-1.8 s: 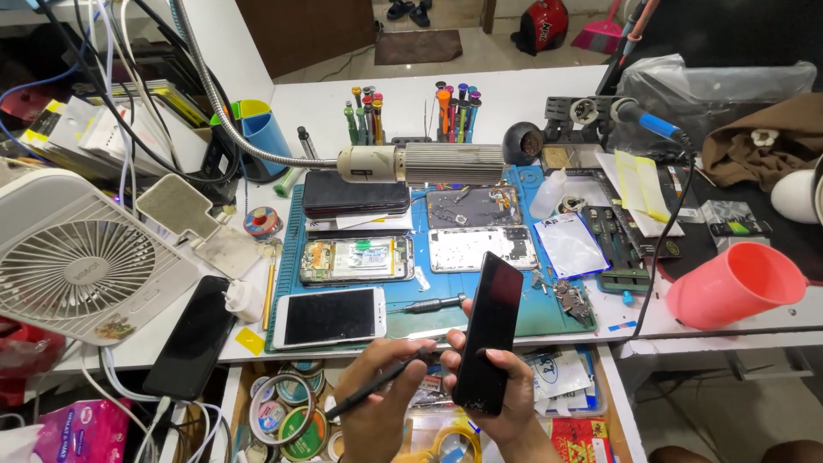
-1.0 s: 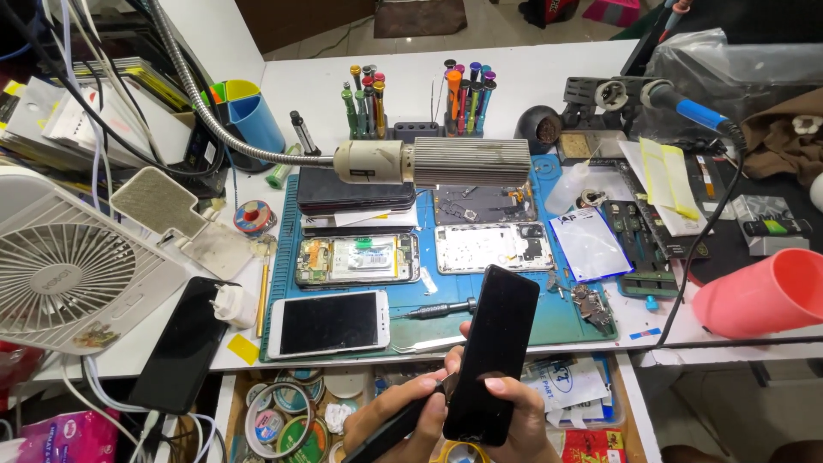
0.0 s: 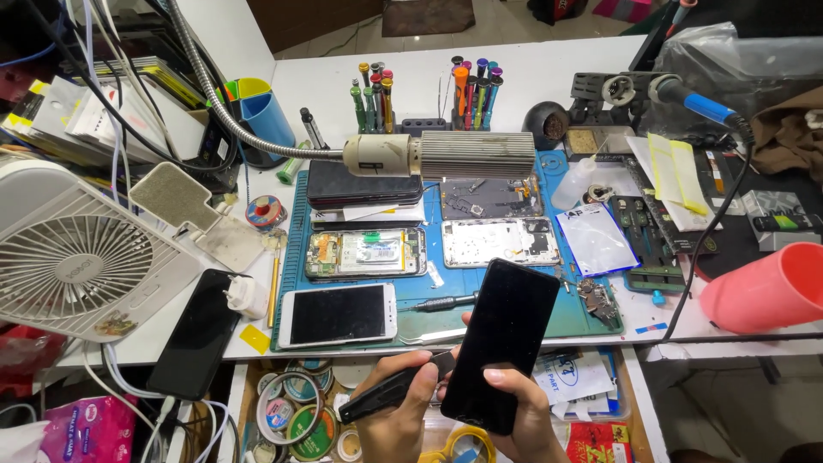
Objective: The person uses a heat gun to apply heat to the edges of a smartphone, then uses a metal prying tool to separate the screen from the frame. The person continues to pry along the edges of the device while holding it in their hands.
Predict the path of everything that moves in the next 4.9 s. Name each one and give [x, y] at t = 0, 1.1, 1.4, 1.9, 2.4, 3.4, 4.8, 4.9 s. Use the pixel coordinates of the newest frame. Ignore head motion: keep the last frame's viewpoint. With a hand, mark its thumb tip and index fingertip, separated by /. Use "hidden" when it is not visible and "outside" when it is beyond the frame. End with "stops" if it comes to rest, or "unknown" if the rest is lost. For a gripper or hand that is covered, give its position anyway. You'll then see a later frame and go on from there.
black-handled prying knife: [396, 388] [391, 387] [393, 387] [390, 386] [391, 386] [391, 395] [405, 425] [396, 412]
left hand: [430, 367]/[428, 358] [429, 366]/[428, 357] [430, 366]/[430, 358] [428, 367]/[428, 360] [433, 371]/[433, 363] [431, 372]/[431, 365] [446, 384]/[443, 378] [438, 381]/[433, 372]

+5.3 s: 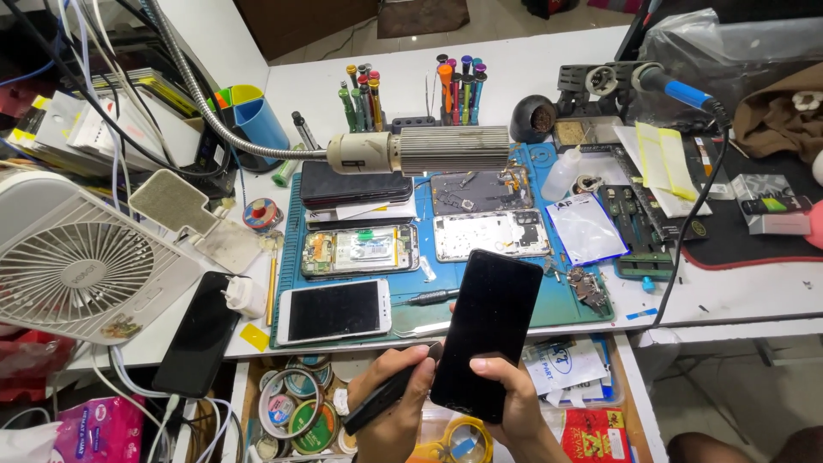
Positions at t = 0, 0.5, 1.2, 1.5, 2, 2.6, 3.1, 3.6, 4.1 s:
black-handled prying knife: [390, 392] [386, 380] [393, 378] [392, 383] [406, 389] [400, 399] [394, 390] [393, 374] [410, 392]
left hand: [431, 363]/[427, 352] [425, 359]/[427, 354] [410, 366]/[421, 353] [412, 366]/[421, 357] [428, 372]/[436, 355] [420, 380]/[428, 367] [416, 371]/[427, 362] [413, 364]/[414, 339] [434, 393]/[421, 358]

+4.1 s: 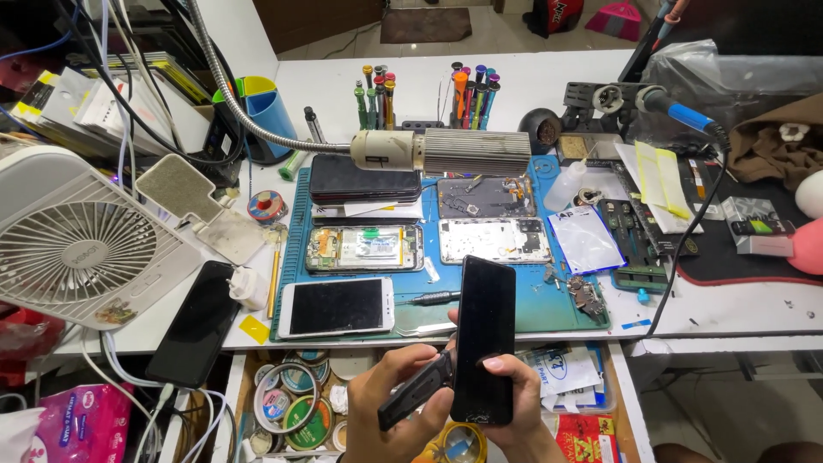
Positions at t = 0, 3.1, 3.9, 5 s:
black smartphone with cracked screen: [485, 340] [503, 331] [487, 336] [488, 335]
black-handled prying knife: [415, 390] [403, 349] stops
black heat gun: hidden [305, 273] [460, 339] [463, 329]
left hand: [448, 389]/[433, 355] [227, 320]/[301, 237] [429, 325]/[421, 302] [439, 318]/[423, 289]
right hand: [487, 360]/[451, 314] [550, 325]/[473, 311] [529, 323]/[451, 325] [531, 324]/[453, 327]

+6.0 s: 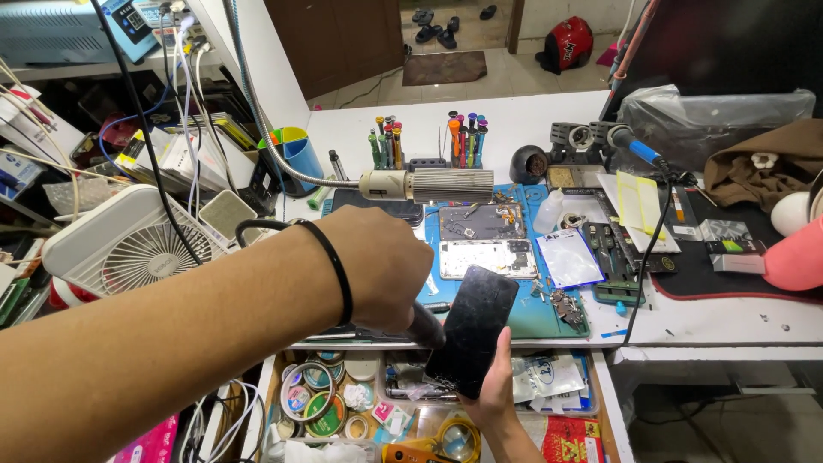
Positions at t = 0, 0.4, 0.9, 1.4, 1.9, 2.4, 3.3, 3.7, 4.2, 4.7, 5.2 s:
black heat gun: [420, 323] [421, 317] [430, 310] [435, 295] [432, 318] [423, 334] [438, 299] [436, 303] [443, 288] [448, 284] [430, 322]
left hand: [401, 313]/[390, 291] [403, 302]/[397, 283] [412, 299]/[410, 277] [416, 278]/[406, 267] [415, 303]/[412, 278] [430, 339]/[418, 276] [429, 293]/[414, 264] [419, 289]/[404, 271] [424, 273]/[418, 256] [429, 272]/[414, 258] [420, 314]/[409, 277]
right hand: [508, 326]/[449, 311] [508, 329]/[449, 313] [506, 331]/[453, 312] [503, 331]/[446, 315] [510, 331]/[460, 308] [513, 330]/[461, 307] [508, 334]/[460, 311] [509, 332]/[459, 310] [508, 332]/[455, 313] [508, 332]/[456, 314] [516, 329]/[466, 306]

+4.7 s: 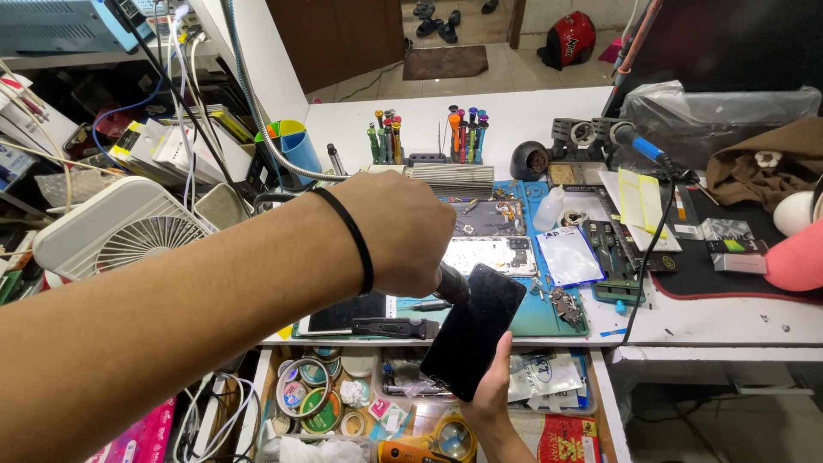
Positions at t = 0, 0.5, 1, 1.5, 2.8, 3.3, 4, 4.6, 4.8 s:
black heat gun: [449, 283] [430, 322] [427, 326] [427, 329] [445, 286] [467, 260] [434, 324] [436, 335] [427, 342]
left hand: [430, 271]/[414, 257] [420, 314]/[409, 276] [422, 318]/[413, 275] [415, 315]/[406, 281] [444, 277]/[423, 245] [450, 253]/[441, 236] [450, 337]/[433, 263] [450, 349]/[415, 284] [431, 344]/[416, 290]
right hand: [509, 332]/[456, 312] [516, 329]/[466, 304] [516, 329]/[469, 303] [515, 329]/[470, 306] [510, 331]/[460, 309] [512, 331]/[466, 303] [516, 329]/[468, 303] stops

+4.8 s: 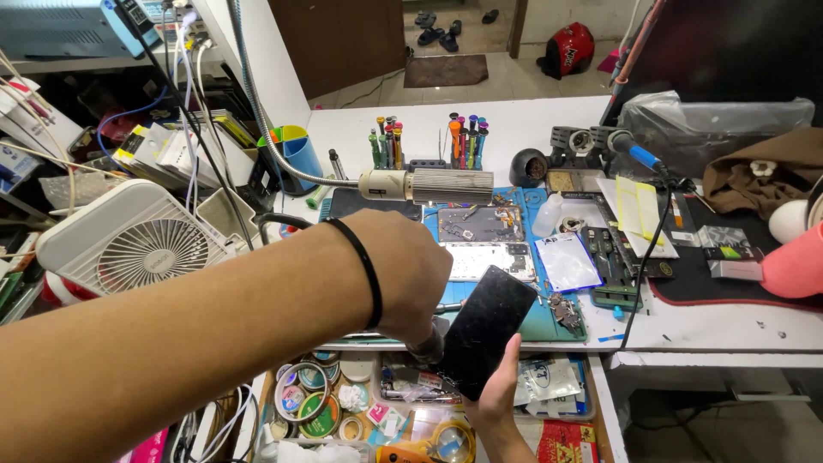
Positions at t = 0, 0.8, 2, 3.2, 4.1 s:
black heat gun: [428, 345] [472, 255] [437, 338] [447, 312] [434, 317]
left hand: [432, 347]/[418, 294] [449, 241]/[441, 236] [449, 352]/[419, 294] [453, 312]/[436, 264] [444, 307]/[430, 268]

